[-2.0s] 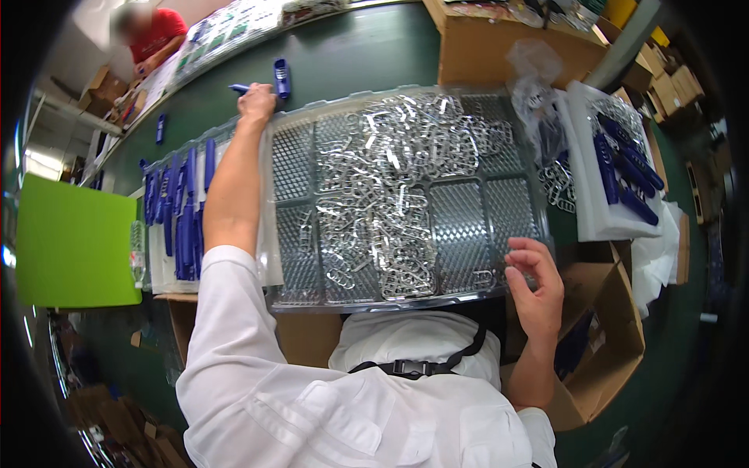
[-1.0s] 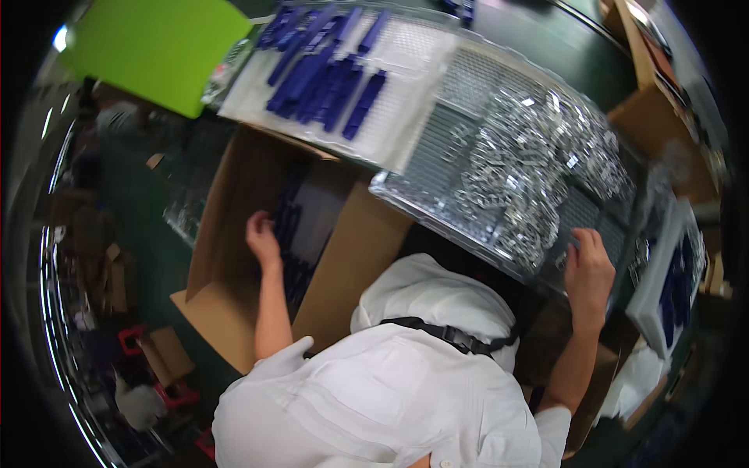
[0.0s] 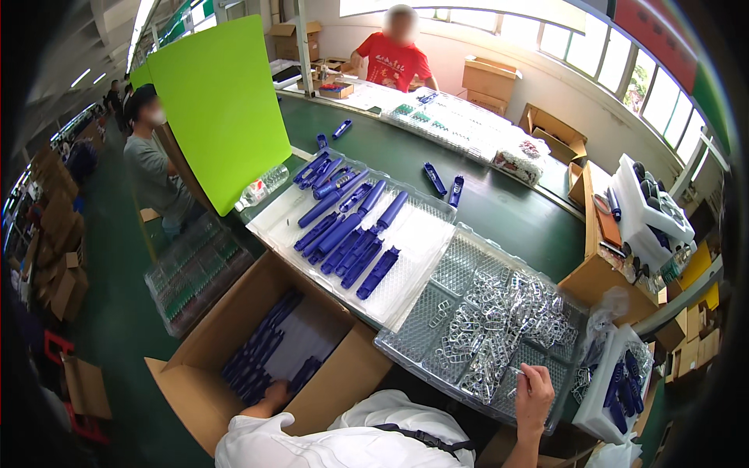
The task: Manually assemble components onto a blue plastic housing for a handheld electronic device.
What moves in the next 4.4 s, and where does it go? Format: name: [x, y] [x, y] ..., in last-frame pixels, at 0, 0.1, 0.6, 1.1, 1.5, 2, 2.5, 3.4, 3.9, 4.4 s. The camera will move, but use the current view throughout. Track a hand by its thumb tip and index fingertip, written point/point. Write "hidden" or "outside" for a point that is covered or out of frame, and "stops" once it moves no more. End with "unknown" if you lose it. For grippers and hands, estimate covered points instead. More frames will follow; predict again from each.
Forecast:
blue plastic housing: hidden hidden [296, 362] [273, 348] [296, 336] [437, 350] [489, 370] [490, 373] [505, 354] [522, 365]
chrome oval trim: [516, 371] [516, 370] [524, 382] [522, 390] [523, 386] [532, 383] [521, 389] [517, 397] [544, 373] [525, 367]
left hand: [296, 391]/[289, 384] [299, 388]/[289, 383] [297, 370]/[293, 368] [272, 361]/[275, 353] [299, 350]/[305, 340] [439, 352]/[447, 360] [488, 375]/[491, 378] [494, 372]/[488, 386] [496, 370]/[508, 354] [505, 382]/[520, 368]
right hand: [523, 377]/[526, 367] [524, 377]/[527, 367] [529, 387]/[533, 379] [527, 395]/[531, 387] [529, 391]/[532, 382] [541, 384]/[545, 375] [532, 385]/[536, 378] [526, 392]/[527, 387] [552, 371]/[562, 363] [535, 364]/[542, 358]

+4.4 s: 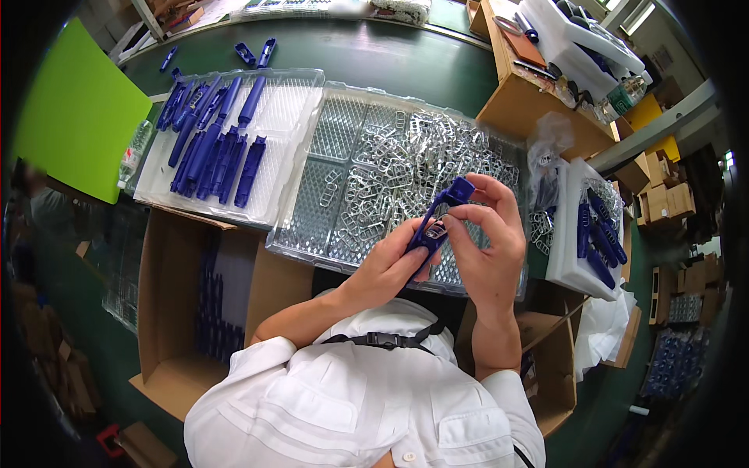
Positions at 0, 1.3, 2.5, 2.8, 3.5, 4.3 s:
blue plastic housing: [435, 225] [445, 228] [439, 256] [441, 261] [434, 247] [315, 32]
chrome oval trim: [437, 228] hidden [452, 251] [459, 260] [455, 246] hidden
left hand: [423, 251]/[439, 228] [434, 247]/[426, 257] [427, 277]/[441, 238] [429, 282]/[441, 249] [427, 265]/[443, 234] [315, 15]/[314, 15]
right hand: [451, 220]/[456, 210] [446, 236]/[456, 227] [466, 248]/[473, 223] [467, 254]/[474, 233] [467, 246]/[474, 227] [496, 247]/[499, 236]

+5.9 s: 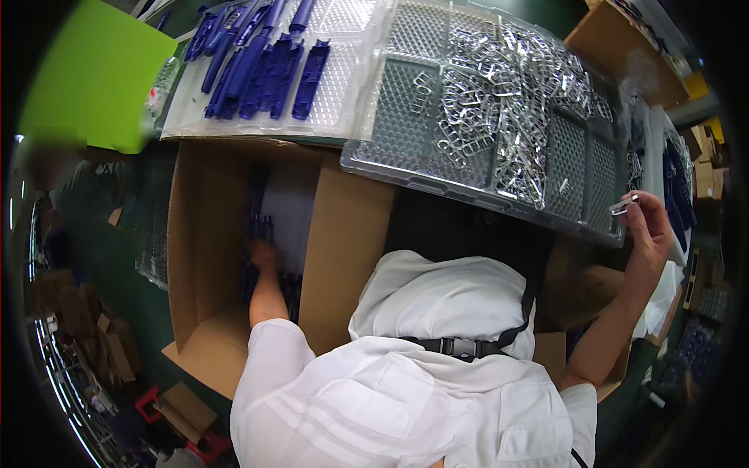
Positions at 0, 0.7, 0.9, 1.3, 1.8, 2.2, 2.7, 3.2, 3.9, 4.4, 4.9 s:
blue plastic housing: [264, 234] [262, 217] [348, 170] [512, 204] [521, 199] [570, 193] [577, 192] [565, 166] [561, 140] [553, 170] [537, 136]
chrome oval trim: [623, 206] [619, 227] [612, 223] [605, 228] [612, 249] [645, 244] [602, 188] [570, 161] [556, 150] [567, 179] [566, 173]
left hand: [268, 242]/[258, 240] [251, 227]/[261, 208] [316, 162]/[366, 153] [515, 200]/[527, 209] [521, 199]/[526, 212] [564, 214]/[574, 193] [565, 211]/[579, 189] [546, 196]/[560, 175] [540, 173]/[550, 152] [535, 185]/[546, 167] [544, 175]/[537, 154]
right hand: [635, 203]/[635, 191] [623, 227]/[630, 210] [621, 225]/[627, 213] [613, 227]/[622, 213] [621, 249]/[625, 240] [654, 246]/[662, 237] [614, 189]/[626, 178] [587, 148]/[595, 146] [577, 136]/[582, 125] [598, 182]/[610, 187] [577, 181]/[583, 160]

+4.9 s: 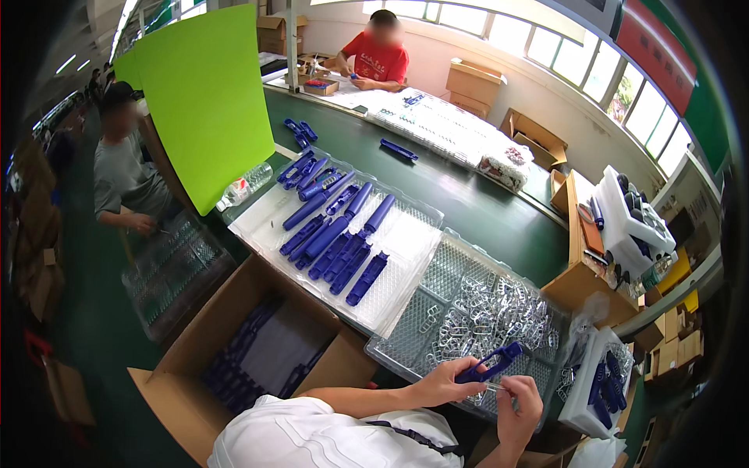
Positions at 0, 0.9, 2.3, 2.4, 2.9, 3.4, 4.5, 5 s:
blue plastic housing: [487, 365] [484, 367] [494, 381] [493, 383] [496, 387] [496, 384] [493, 386] [487, 387]
chrome oval trim: [495, 387] [535, 374] [513, 379] stops
left hand: [484, 387]/[484, 374] [494, 366]/[493, 378] [495, 391]/[506, 381] [495, 392]/[505, 383] [502, 392]/[505, 385] [503, 384]/[501, 391] [499, 386]/[499, 384] [493, 394]/[505, 383]
right hand: [500, 391]/[505, 382] [541, 374]/[551, 368] [526, 374]/[530, 371] [526, 374]/[528, 373] [525, 378]/[557, 353] [519, 382]/[536, 364] [516, 381]/[522, 378] [522, 380]/[526, 380]

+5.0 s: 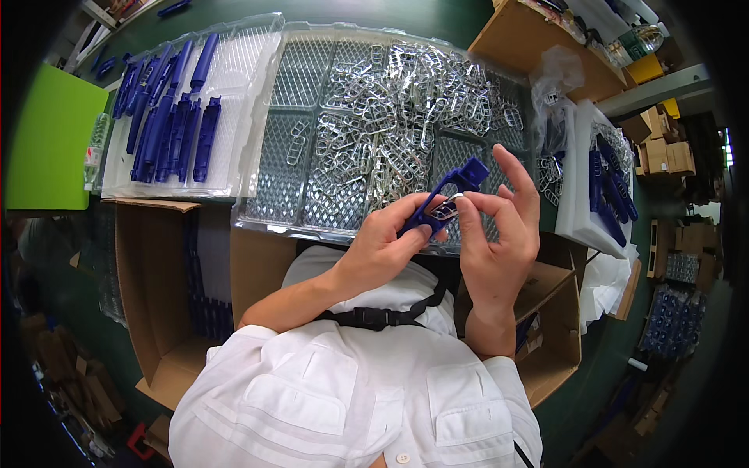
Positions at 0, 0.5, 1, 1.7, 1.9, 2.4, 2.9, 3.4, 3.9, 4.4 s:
blue plastic housing: [439, 202] [440, 205] [444, 208] [445, 205] [464, 221] [445, 221] outside outside stops
chrome oval trim: [445, 209] [438, 210] [444, 210] [442, 210] [447, 214] [462, 225] hidden hidden hidden hidden
chrome oval trim: hidden hidden hidden hidden hidden hidden hidden hidden [494, 107] [545, 164]
left hand: [426, 228]/[443, 203] [425, 230]/[439, 203] [439, 219]/[441, 214] [435, 217]/[434, 216] [437, 251]/[452, 226] [438, 248]/[441, 206] outside [135, 32]/[156, 12] [202, 284]/[200, 283] [210, 266]/[203, 260]
right hand: [463, 199]/[471, 198] [457, 198]/[464, 199] [467, 200]/[491, 184] [454, 196]/[460, 177] [475, 215]/[481, 184] [481, 219]/[485, 184] [480, 213]/[479, 191] [508, 142]/[510, 130] [493, 110]/[491, 106] [547, 167]/[542, 156]

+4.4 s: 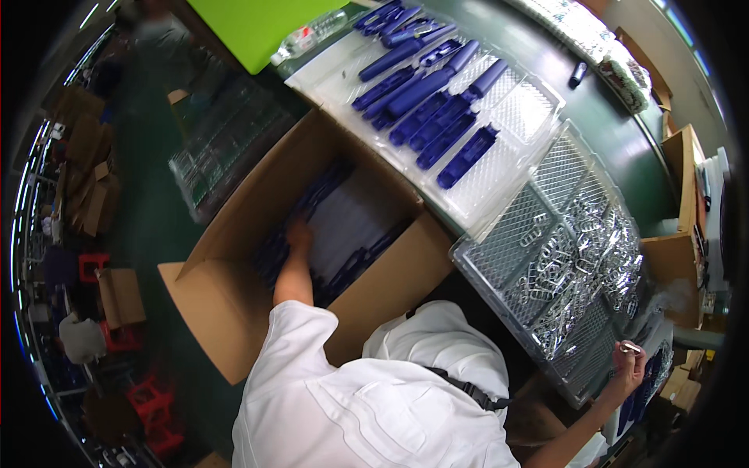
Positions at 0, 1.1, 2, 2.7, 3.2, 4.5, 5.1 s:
blue plastic housing: hidden [373, 235] [565, 366] [562, 354] [558, 351] [562, 350] [604, 110]
chrome oval trim: [631, 347] [612, 340] [593, 378] [586, 365] [575, 364] [590, 363] hidden
left hand: [308, 221]/[303, 211] [353, 243]/[388, 235] [561, 381]/[577, 376] [569, 372]/[570, 367] [568, 363]/[563, 364] [567, 363]/[603, 345] [600, 73]/[588, 70]
right hand: [631, 350]/[632, 341] [618, 344]/[626, 332] [601, 380]/[608, 379] [593, 368]/[610, 368] [584, 360]/[600, 355] [593, 361]/[618, 348] [589, 370]/[602, 361]

